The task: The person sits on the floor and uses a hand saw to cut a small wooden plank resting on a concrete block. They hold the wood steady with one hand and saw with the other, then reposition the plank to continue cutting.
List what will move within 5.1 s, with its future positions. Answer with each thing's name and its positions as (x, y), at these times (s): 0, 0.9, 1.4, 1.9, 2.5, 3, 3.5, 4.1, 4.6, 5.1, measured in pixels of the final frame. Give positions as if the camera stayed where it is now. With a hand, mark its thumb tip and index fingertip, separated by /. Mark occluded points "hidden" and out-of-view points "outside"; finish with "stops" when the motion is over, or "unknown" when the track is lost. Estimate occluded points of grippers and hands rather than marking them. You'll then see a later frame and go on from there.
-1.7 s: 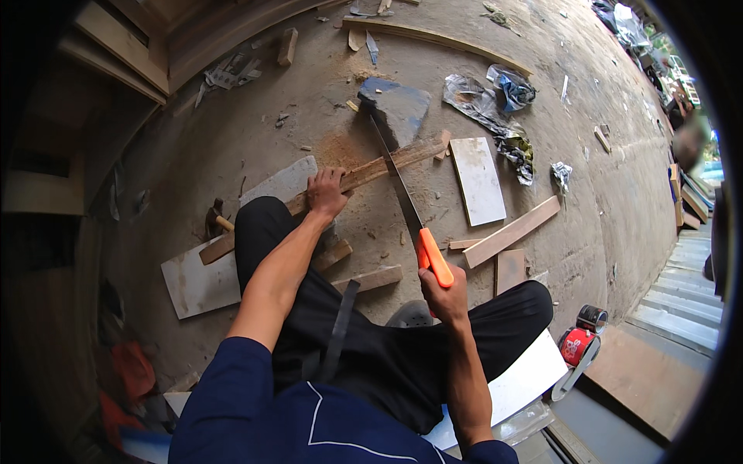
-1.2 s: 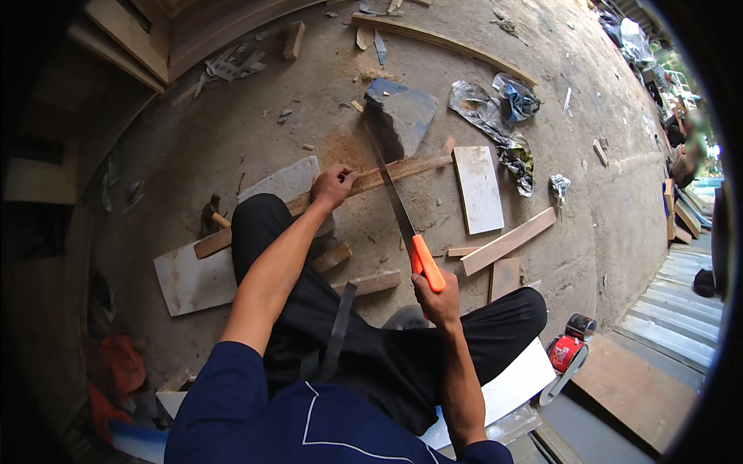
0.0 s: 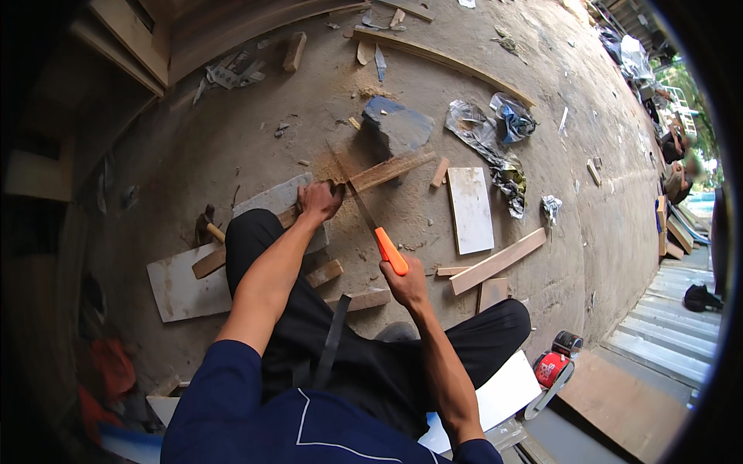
hand saw with orange handle: (375, 230) (389, 245) (384, 244) (377, 243) (370, 211) (385, 230) (389, 238) (379, 219) stops
left hand: (341, 187)/(333, 191) (348, 191)/(334, 195) (347, 191)/(333, 195) (339, 188)/(332, 196) (336, 190)/(332, 200) (334, 182)/(330, 191) (335, 182)/(331, 190) (336, 182)/(331, 186) (331, 182)/(327, 185) (326, 182)/(321, 185)
right hand: (383, 264)/(389, 269) (398, 287)/(406, 290) (393, 283)/(401, 287) (385, 282)/(391, 284) (377, 248)/(384, 253) (399, 271)/(407, 276) (403, 271)/(410, 279) (392, 256)/(400, 262) (391, 258)/(399, 262) (387, 259)/(396, 263)

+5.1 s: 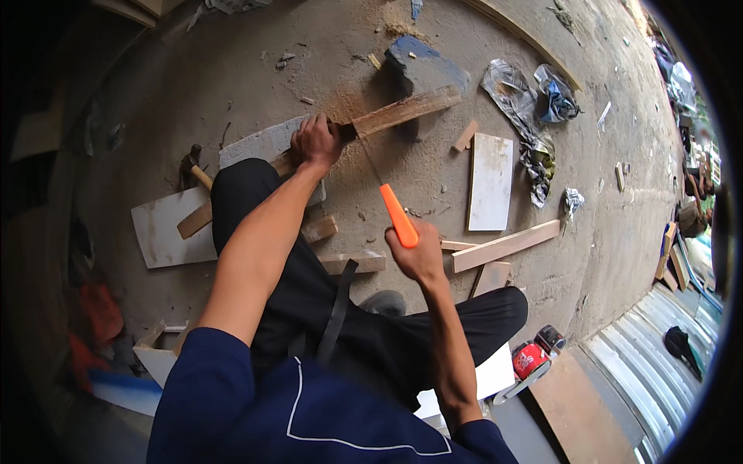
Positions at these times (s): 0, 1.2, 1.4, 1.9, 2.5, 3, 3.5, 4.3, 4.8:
hand saw with orange handle: (382, 186) (377, 184) (378, 192) (394, 221) (375, 165) (383, 181) (398, 215) (388, 197) (383, 168)
right hand: (390, 238)/(399, 243) (379, 229)/(386, 232) (379, 237)/(387, 241) (400, 263)/(409, 269) (383, 218)/(392, 227) (397, 238)/(405, 243) (407, 263)/(415, 267) (397, 249)/(406, 254) (396, 216)/(406, 225)

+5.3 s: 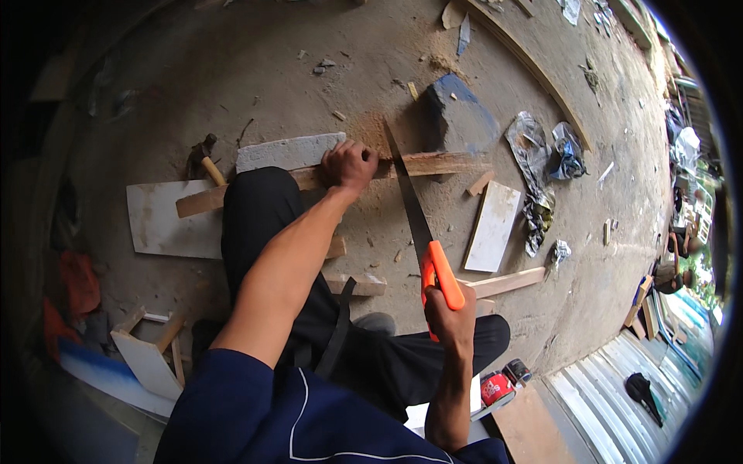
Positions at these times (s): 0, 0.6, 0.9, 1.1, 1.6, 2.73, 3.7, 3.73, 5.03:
hand saw with orange handle: (423, 234) (417, 246) (407, 211) (412, 234) (420, 254) (416, 219) (409, 228) (413, 244) (474, 246)
left hand: (369, 150)/(362, 155) (371, 150)/(361, 155) (370, 152)/(363, 155) (369, 152)/(363, 156) (370, 148)/(363, 153) (371, 148)/(363, 151) (367, 150)/(360, 154) (365, 149)/(357, 153) (386, 172)/(368, 135)
right hand: (430, 290)/(434, 298) (420, 298)/(423, 303) (411, 261)/(415, 270) (415, 286)/(421, 294) (422, 304)/(427, 310) (420, 261)/(425, 270) (413, 281)/(419, 288) (416, 297)/(420, 303) (454, 289)/(462, 290)

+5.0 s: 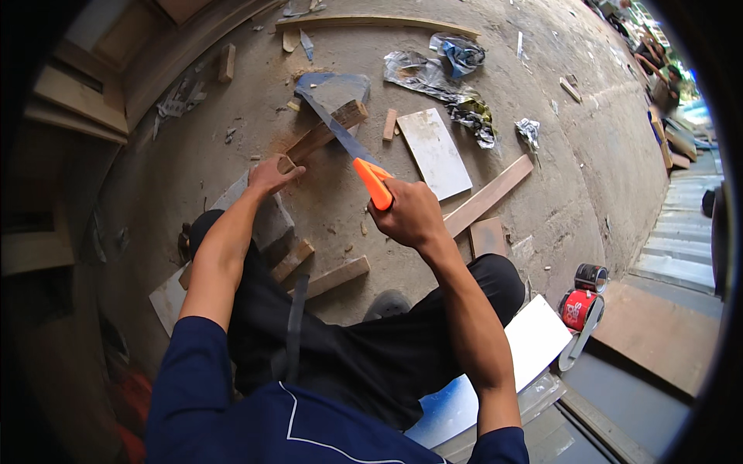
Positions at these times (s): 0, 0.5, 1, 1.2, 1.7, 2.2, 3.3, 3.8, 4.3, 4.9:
hand saw with orange handle: (355, 154) (359, 131) (361, 87) (296, 94) (213, 148) (219, 202) (218, 261) (222, 258) (225, 245) (216, 253)
short sawn wood piece: (325, 131) (330, 129) (254, 101) (225, 146) (180, 195) (188, 246) (190, 360) stops
short wooden block: (334, 277) (334, 277) (334, 277) (334, 277) (334, 277) (334, 277) (327, 284) (316, 273) (283, 290) (254, 327)
short wooden block: (291, 261) (291, 261) (291, 261) (291, 261) (291, 261) (291, 261) (291, 261) (291, 261) (269, 280) (238, 314)
left hand: (303, 171)/(282, 158) (322, 148)/(309, 130) (257, 93)/(284, 93) (226, 136)/(253, 130) (198, 175)/(233, 166) (204, 222)/(223, 223) (326, 294)/(313, 280) (315, 287)/(295, 263) (289, 298)/(263, 276) (270, 334)/(240, 309)
right hand: (374, 202)/(388, 200) (371, 194)/(386, 193) (335, 138)/(354, 128) (273, 169)/(285, 128) (242, 209)/(236, 183) (239, 244)/(237, 225) (242, 276)/(243, 264) (245, 277)/(248, 265) (253, 264)/(257, 250) (243, 277)/(250, 261)

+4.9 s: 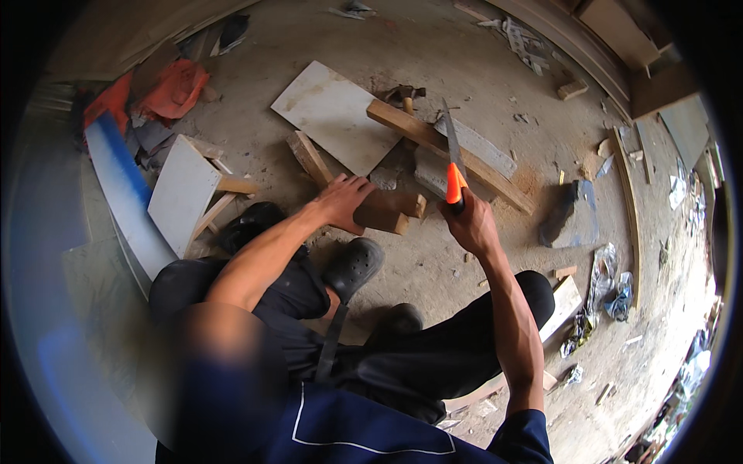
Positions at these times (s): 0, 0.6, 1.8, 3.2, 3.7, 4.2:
hand saw with orange handle: (454, 164) (454, 158) (466, 192) (584, 206) (564, 230) (553, 223)
short wooden block: (371, 217) (291, 192) (291, 188) (516, 184) (507, 221) (507, 195)
short wooden block: (389, 201) (276, 176) (264, 169) stops
left hand: (359, 229)/(373, 187) (301, 185)/(264, 172) (308, 173)/(293, 175) (477, 198)/(500, 171) (470, 224)/(494, 206) (485, 190)/(484, 155)
right hand: (443, 204)/(456, 203) (439, 198)/(453, 198) (456, 219)/(466, 219) (552, 205)/(566, 207) (534, 237)/(544, 240) (523, 228)/(529, 234)

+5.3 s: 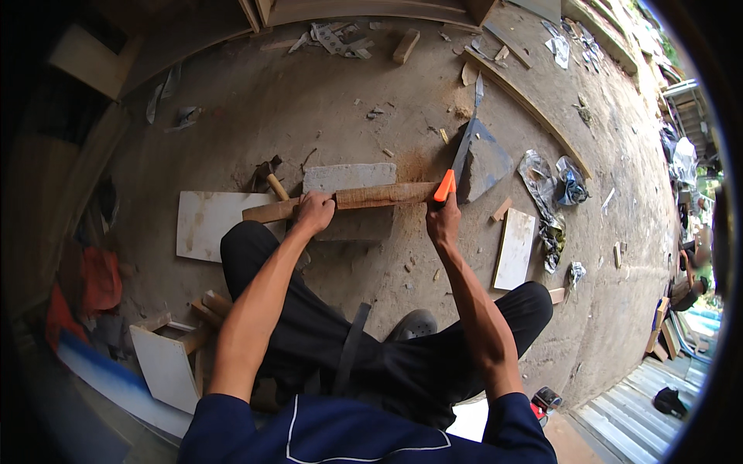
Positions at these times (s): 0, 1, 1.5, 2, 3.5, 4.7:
hand saw with orange handle: (456, 162) (462, 169) (478, 174) (475, 179) (448, 181) (445, 187)
long wooden plank: (319, 203) (322, 202) (325, 200) (325, 200) (336, 200) (340, 201)
short wooden block: (385, 195) (392, 194) (394, 194) (384, 217) (383, 210) (385, 209)
left hand: (330, 202)/(329, 195) (345, 208)/(340, 189) (366, 214)/(356, 178) (356, 238)/(358, 209) (334, 230)/(329, 191) (336, 216)/(329, 192)
right hand: (433, 195)/(443, 191) (449, 198)/(461, 197) (466, 198)/(474, 198) (462, 198)/(468, 201) (423, 214)/(437, 205) (425, 212)/(438, 207)

